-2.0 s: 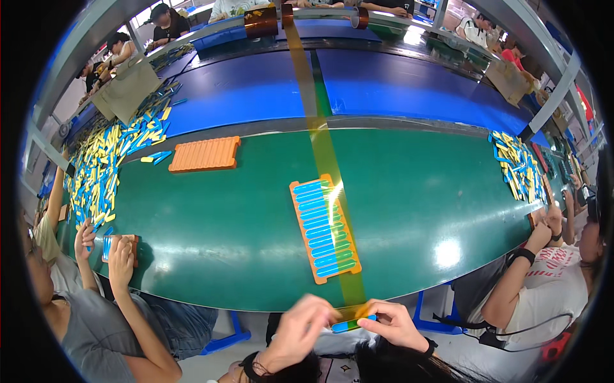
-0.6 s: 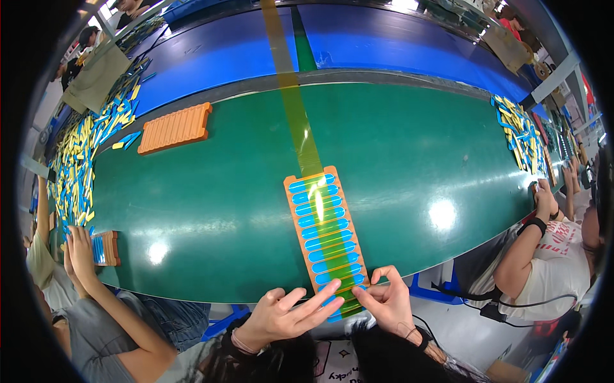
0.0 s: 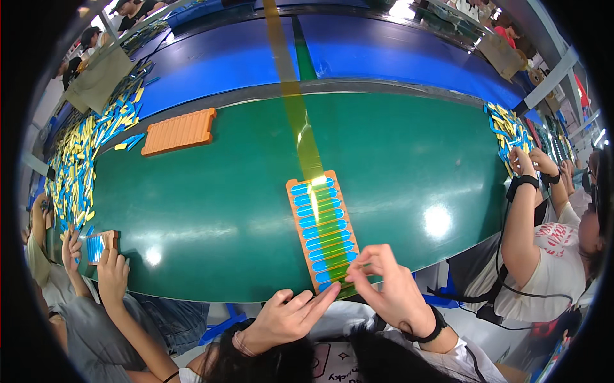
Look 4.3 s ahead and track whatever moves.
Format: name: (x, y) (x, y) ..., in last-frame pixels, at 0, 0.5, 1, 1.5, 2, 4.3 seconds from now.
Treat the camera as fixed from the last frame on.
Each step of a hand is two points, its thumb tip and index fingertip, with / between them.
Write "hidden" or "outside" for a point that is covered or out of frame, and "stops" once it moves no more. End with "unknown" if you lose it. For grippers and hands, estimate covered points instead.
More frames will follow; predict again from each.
amber tape strip with blue pieces: (340, 278) (335, 234) (332, 232) (332, 227) (251, 225) (318, 215)
orange grooved tray: (324, 236) (324, 236) (324, 236) (324, 236) (329, 229) (474, 138)
left hand: (318, 304)/(335, 288) (294, 125)/(286, 117) (301, 117)/(304, 121) (292, 134)/(291, 114) (226, 98)/(273, 126) (242, 270)/(252, 272)
right hand: (360, 274)/(370, 256) (344, 277)/(356, 261) (316, 202)/(324, 179) (383, 219)/(389, 194) (298, 239)/(319, 165) (375, 299)/(375, 297)

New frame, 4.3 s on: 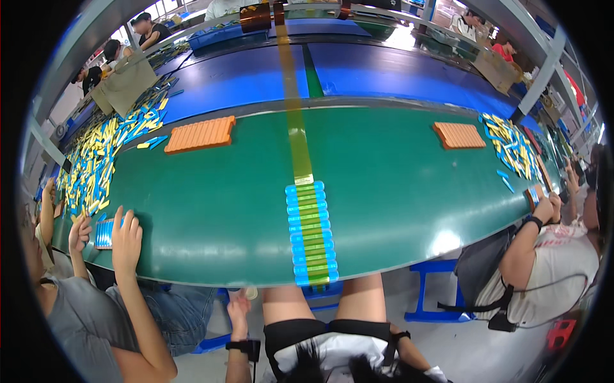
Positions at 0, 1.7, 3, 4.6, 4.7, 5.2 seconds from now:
amber tape strip with blue pieces: (312, 233) (304, 227) (320, 230) (330, 296) (330, 296) (323, 263)
orange grooved tray: (111, 234) (111, 234) (185, 225) (325, 239) stops
left hand: (235, 287)/(245, 290) (281, 296)/(283, 285) (208, 280)/(184, 257) (321, 309)/(298, 275) (317, 307)/(297, 274) (316, 310)/(336, 296)
right hand: (373, 314)/(373, 313) (298, 193)/(317, 183) (322, 172)/(312, 184) (353, 299)/(370, 289) (353, 299)/(370, 290) (376, 279)/(388, 272)

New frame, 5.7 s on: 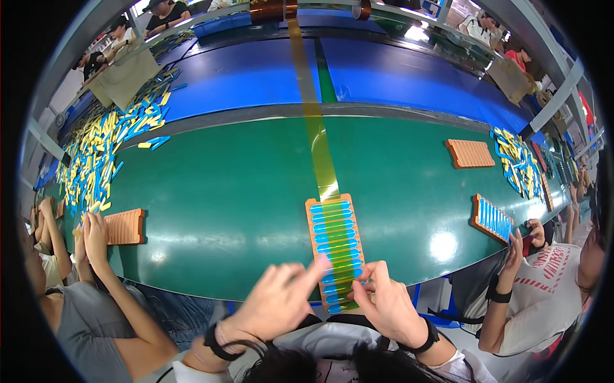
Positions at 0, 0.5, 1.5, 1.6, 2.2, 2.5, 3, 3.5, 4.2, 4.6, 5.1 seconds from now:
amber tape strip with blue pieces: (337, 254) (336, 255) (335, 253) (338, 253) (337, 249) (336, 250) (363, 232) (349, 245) (344, 246) (273, 241) (307, 254)
orange grooved tray: (336, 252) (336, 252) (336, 252) (336, 252) (336, 252) (336, 252) (336, 252) (269, 183) (204, 139) stops
orange grooved tray: (492, 219) (492, 219) (492, 219) (492, 219) (492, 219) (492, 219) (492, 219) (492, 219) (424, 229) (339, 233) (334, 256)
left hand: (302, 298)/(321, 260) (280, 231)/(312, 204) (272, 234)/(313, 198) (278, 230)/(314, 191) (322, 143)/(330, 147) (319, 151)/(324, 156) (308, 110)/(307, 98) (247, 190)/(263, 166) (337, 215)/(321, 207) (252, 199)/(264, 197) (299, 212)/(300, 211)
right hand: (354, 287)/(366, 276) (352, 291)/(366, 277) (346, 292)/(362, 281) (348, 291)/(363, 281) (339, 274)/(352, 258) (326, 179)/(335, 162) (382, 190)/(362, 180) (378, 239)/(386, 195) (423, 282)/(464, 241) (331, 291)/(380, 248) (314, 209)/(309, 206)

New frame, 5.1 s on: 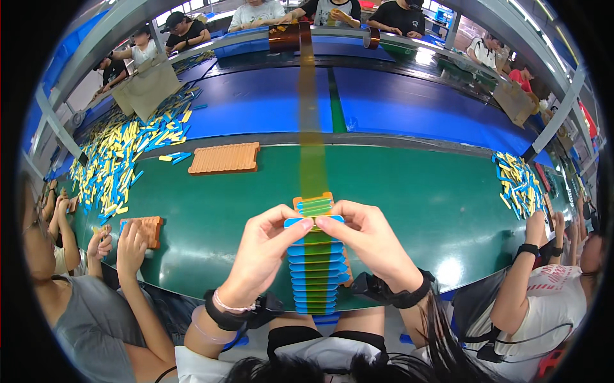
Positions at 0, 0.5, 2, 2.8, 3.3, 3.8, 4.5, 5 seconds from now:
amber tape strip with blue pieces: (315, 259) (352, 328) (343, 291) (341, 270) (340, 269) (336, 265) (292, 263) (308, 268)
orange grooved tray: (320, 239) (320, 239) (320, 239) (320, 239) (320, 239) (320, 239) (407, 199) (467, 166)
left hand: (310, 225)/(310, 225) (333, 321)/(326, 311) (328, 328)/(346, 318) (321, 161)/(316, 163) (327, 170)/(329, 173) (309, 168)/(316, 151) (265, 177)/(298, 200) (294, 227)/(304, 227)
right hand: (323, 224)/(319, 221) (356, 334)/(356, 331) (371, 313)/(384, 308) (347, 304)/(360, 290) (335, 233)/(346, 220) (385, 244)/(393, 222) (396, 210)/(375, 185) (432, 180)/(432, 158)

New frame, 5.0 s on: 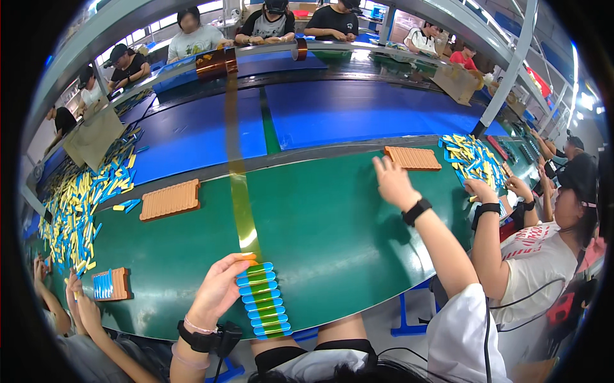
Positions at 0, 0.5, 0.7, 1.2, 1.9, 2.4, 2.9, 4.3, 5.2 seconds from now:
amber tape strip with blue pieces: (262, 297) (265, 297) (280, 296) (307, 326) (308, 324) (310, 326) (311, 326) (315, 317) (314, 322)
left hand: (243, 259)/(254, 256) (247, 267)/(253, 269) (265, 265)/(268, 265) (292, 328)/(291, 325) (310, 308)/(312, 299) (360, 307)/(362, 299) (338, 327)/(339, 320) (280, 281)/(280, 273) (301, 313)/(301, 308)
right hand: (378, 182)/(375, 159) (259, 266)/(262, 271) (279, 260)/(279, 266) (316, 321)/(322, 320) (315, 320)/(320, 319) (315, 322)/(321, 321) (320, 323)/(325, 322) (321, 311)/(322, 311) (320, 316)/(320, 316)

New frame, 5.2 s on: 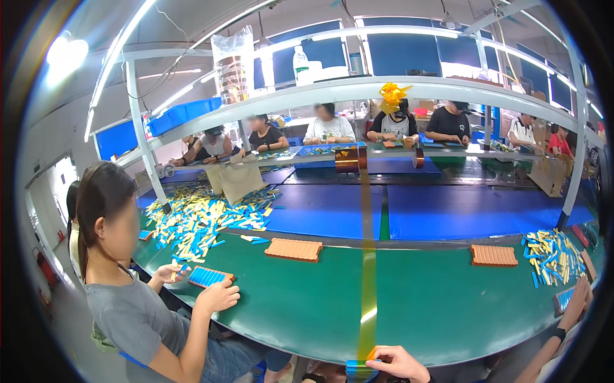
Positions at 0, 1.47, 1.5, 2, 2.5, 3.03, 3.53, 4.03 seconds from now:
amber tape strip with blue pieces: (362, 367) (356, 366) (356, 365) (335, 360) (327, 362) (342, 365) (394, 369) (387, 370)
orange grooved tray: (565, 300) (565, 300) (565, 300) (565, 300) (415, 333) (359, 325) stops
left hand: (355, 364)/(356, 362) (348, 371)/(350, 361) (351, 370)/(351, 360) (331, 361)/(328, 361) (324, 357)/(325, 358) (335, 364)/(337, 365) (360, 380)/(368, 351) (362, 379)/(368, 342)
right hand: (369, 364)/(369, 364) (366, 368)/(366, 367) (363, 367)/(363, 366) (424, 361)/(462, 338) (397, 367)/(444, 338) (353, 374)/(360, 362) (402, 368)/(407, 367) (394, 367)/(400, 364)

